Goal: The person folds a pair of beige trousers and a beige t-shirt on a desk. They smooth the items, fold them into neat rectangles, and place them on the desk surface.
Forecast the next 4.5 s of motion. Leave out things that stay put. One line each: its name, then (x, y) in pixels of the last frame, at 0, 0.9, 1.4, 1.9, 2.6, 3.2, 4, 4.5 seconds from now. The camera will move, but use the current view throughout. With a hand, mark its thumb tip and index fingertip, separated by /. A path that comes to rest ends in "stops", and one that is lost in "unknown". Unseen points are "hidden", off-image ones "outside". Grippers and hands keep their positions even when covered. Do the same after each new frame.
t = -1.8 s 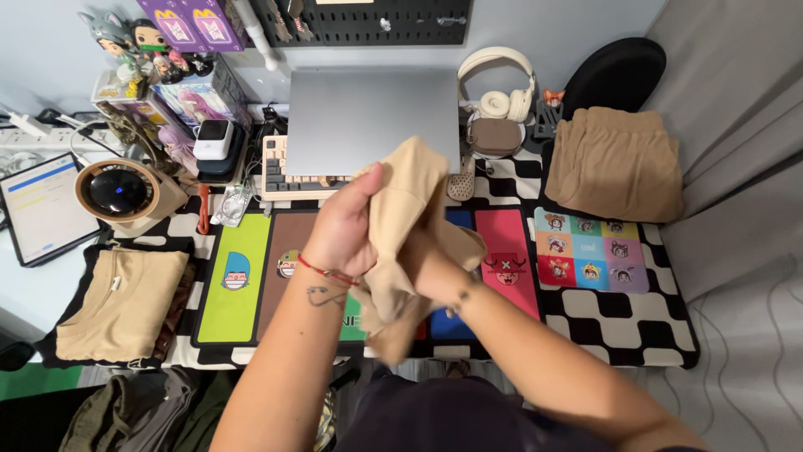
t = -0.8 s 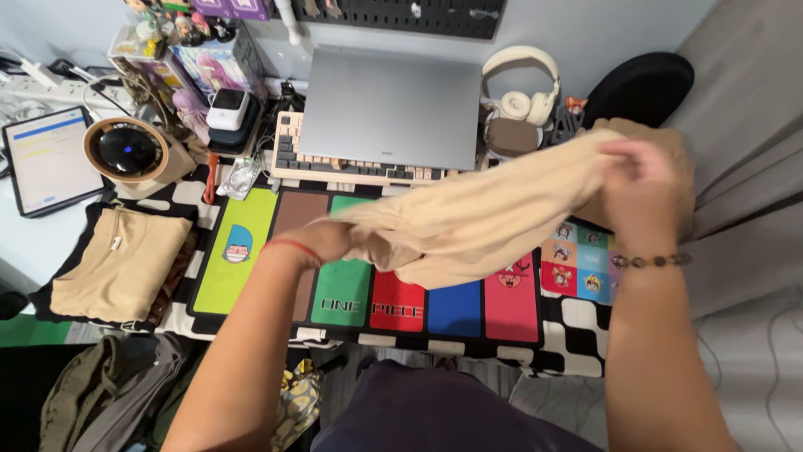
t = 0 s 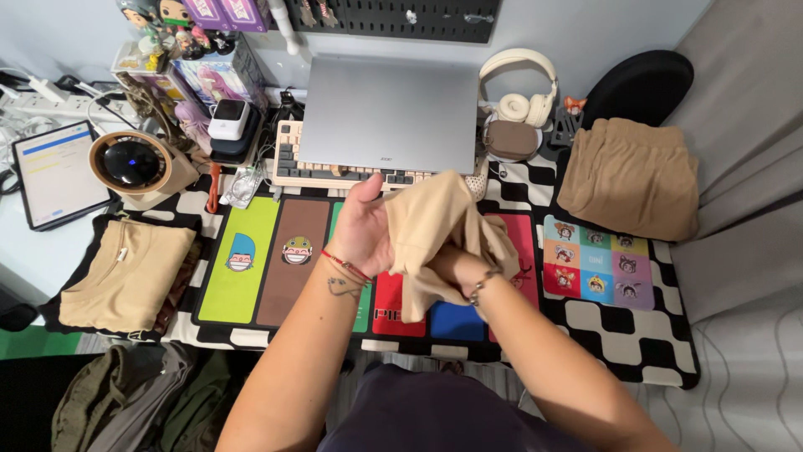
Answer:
beige t-shirt: (442, 232) (512, 140) (535, 176) (385, 217) (377, 258) (374, 237) (380, 250) (382, 248)
left hand: (369, 177)/(432, 187) (339, 139)/(347, 93) (340, 229)/(344, 220) (287, 273)/(287, 258) (311, 300)/(303, 311) (298, 277)/(288, 267) (298, 278)/(293, 283) (338, 284)/(325, 273)
right hand: (411, 253)/(406, 241) outside/(802, 110) (716, 48)/(728, 28) (335, 68)/(332, 25) (474, 289)/(486, 289) (492, 260)/(490, 266) (501, 270)/(510, 285) (493, 263)/(491, 254)

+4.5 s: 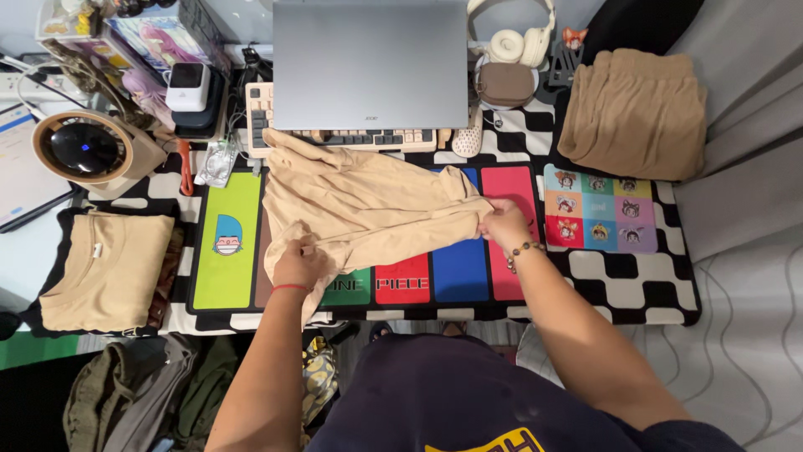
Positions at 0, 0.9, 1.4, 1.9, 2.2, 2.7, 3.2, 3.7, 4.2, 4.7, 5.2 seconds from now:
beige t-shirt: (366, 211) (367, 215) (364, 211) (366, 183) (350, 179) (352, 186) (377, 178) (390, 187) (388, 96) (410, 238) (409, 242)
left hand: (324, 255)/(309, 245) (306, 261)/(301, 264) (304, 244)/(296, 235) (195, 169)/(175, 157) (179, 170)/(167, 174) (153, 159)/(182, 145) (185, 153)/(180, 142) (138, 90)/(144, 76) (72, 11)/outside (305, 301)/(301, 300) (302, 258)/(303, 253)
right hand: (486, 215)/(484, 205) (499, 222)/(502, 217) (501, 214)/(494, 202) (532, 126)/(534, 124) (541, 122)/(545, 118) (557, 134)/(565, 133) (610, 123)/(619, 121) (694, 82)/(700, 84) (796, 95)/outside (543, 306)/(547, 304) (525, 251)/(536, 251)

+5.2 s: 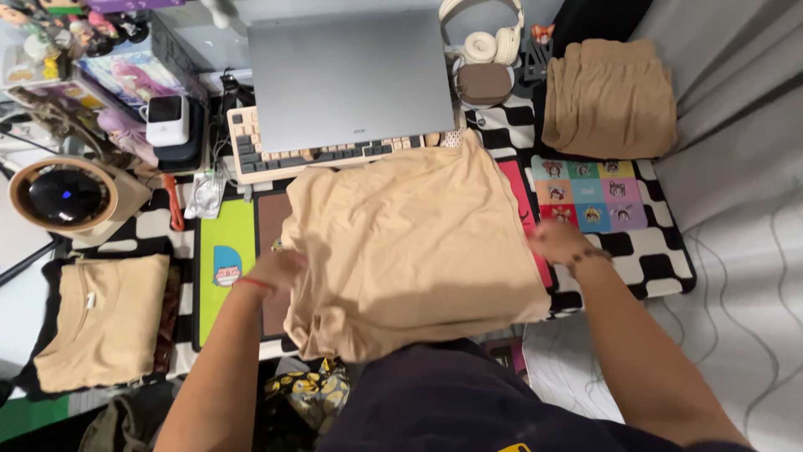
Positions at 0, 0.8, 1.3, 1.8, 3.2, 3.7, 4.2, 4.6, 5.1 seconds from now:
beige t-shirt: (412, 249) (413, 259) (413, 267) (413, 262) (409, 258) stops
left hand: (306, 277)/(307, 272) (293, 222)/(295, 227) (302, 219)/(307, 220) (297, 205)/(297, 210) (296, 195)/(296, 199) (296, 186)/(298, 194) (301, 175)/(294, 172) (265, 334)/(257, 333) (343, 358)/(335, 349)
right hand: (527, 243)/(538, 242) (517, 181)/(515, 182) (499, 203)/(512, 205) (508, 175)/(512, 177) (480, 181)/(491, 186) (476, 179)/(488, 178) (489, 163)/(499, 155) (560, 270)/(566, 264) (545, 319)/(550, 318)

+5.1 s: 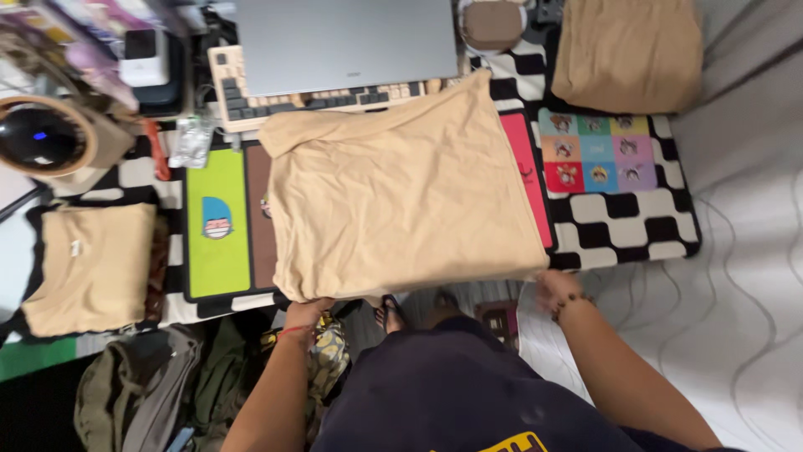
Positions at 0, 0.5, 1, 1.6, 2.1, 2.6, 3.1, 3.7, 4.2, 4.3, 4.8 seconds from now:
beige t-shirt: (401, 201) (391, 212) (399, 222) (400, 218) (404, 221) (409, 221) (400, 191) (395, 186) stops
left hand: (332, 300)/(324, 291) (301, 331)/(303, 329) (327, 353)/(313, 342) (313, 347)/(322, 351) (309, 342)/(318, 342) (324, 356)/(324, 361) (284, 285)/(297, 279) (270, 228)/(275, 224) (299, 266)/(283, 268) (298, 270)/(285, 276) (277, 259)/(278, 262)
right hand: (536, 268)/(541, 268) (530, 270)/(535, 279) (549, 270)/(560, 247) (559, 273)/(573, 267) (558, 272)/(558, 277) (565, 276)/(564, 276) (553, 211)/(542, 208) (527, 169)/(522, 167) (519, 200)/(527, 202) (524, 203)/(528, 208) (532, 208)/(529, 212)

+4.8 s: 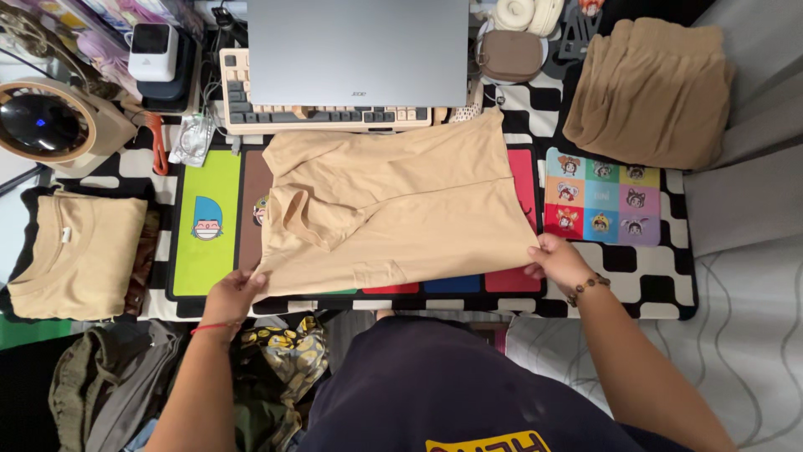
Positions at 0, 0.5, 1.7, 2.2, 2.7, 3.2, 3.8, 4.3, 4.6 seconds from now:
beige t-shirt: (391, 207) (395, 219) (383, 213) (390, 211) (397, 212) (396, 212) (401, 206) (411, 213) (406, 216)
left hand: (264, 273)/(265, 275) (279, 308)/(265, 306) (271, 286)/(259, 279) (283, 279)/(269, 283) (287, 243)/(285, 248) (284, 263)/(287, 241) (295, 232)/(288, 225) (306, 165)/(296, 150) (287, 133)/(277, 138)
right hand: (529, 251)/(525, 253) (533, 261)/(538, 246) (355, 275)/(351, 269) (379, 258)/(377, 256) (367, 244)/(373, 247) (364, 245)/(372, 249) (406, 224)/(406, 222) (505, 116)/(506, 104) (513, 113)/(516, 114)

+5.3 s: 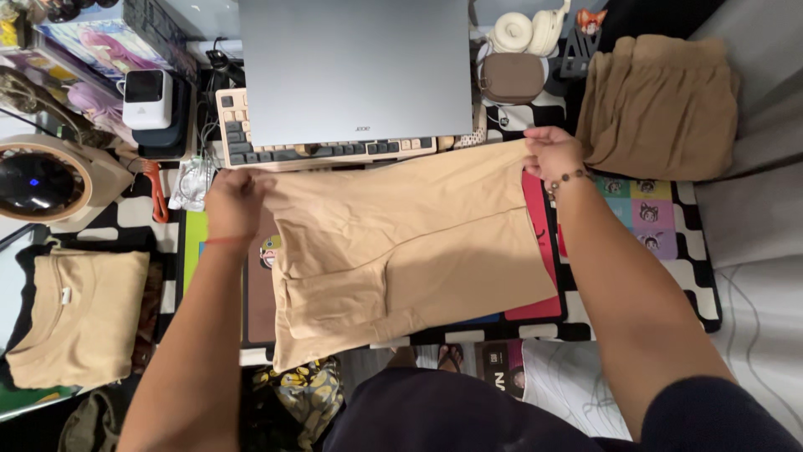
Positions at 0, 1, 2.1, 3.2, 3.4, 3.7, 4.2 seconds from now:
beige t-shirt: (408, 245) (408, 276) (417, 281) (406, 278) (401, 277) stops
left hand: (267, 183)/(258, 178) (281, 351)/(296, 342) (286, 240)/(275, 246) (298, 337)/(282, 323) (286, 325)/(276, 319) stops
right hand: (528, 142)/(528, 136) (531, 249)/(531, 245) (530, 206)/(543, 221) (362, 326)/(345, 320) (323, 345)/(307, 338) (320, 334)/(308, 326) (327, 356)/(312, 345)

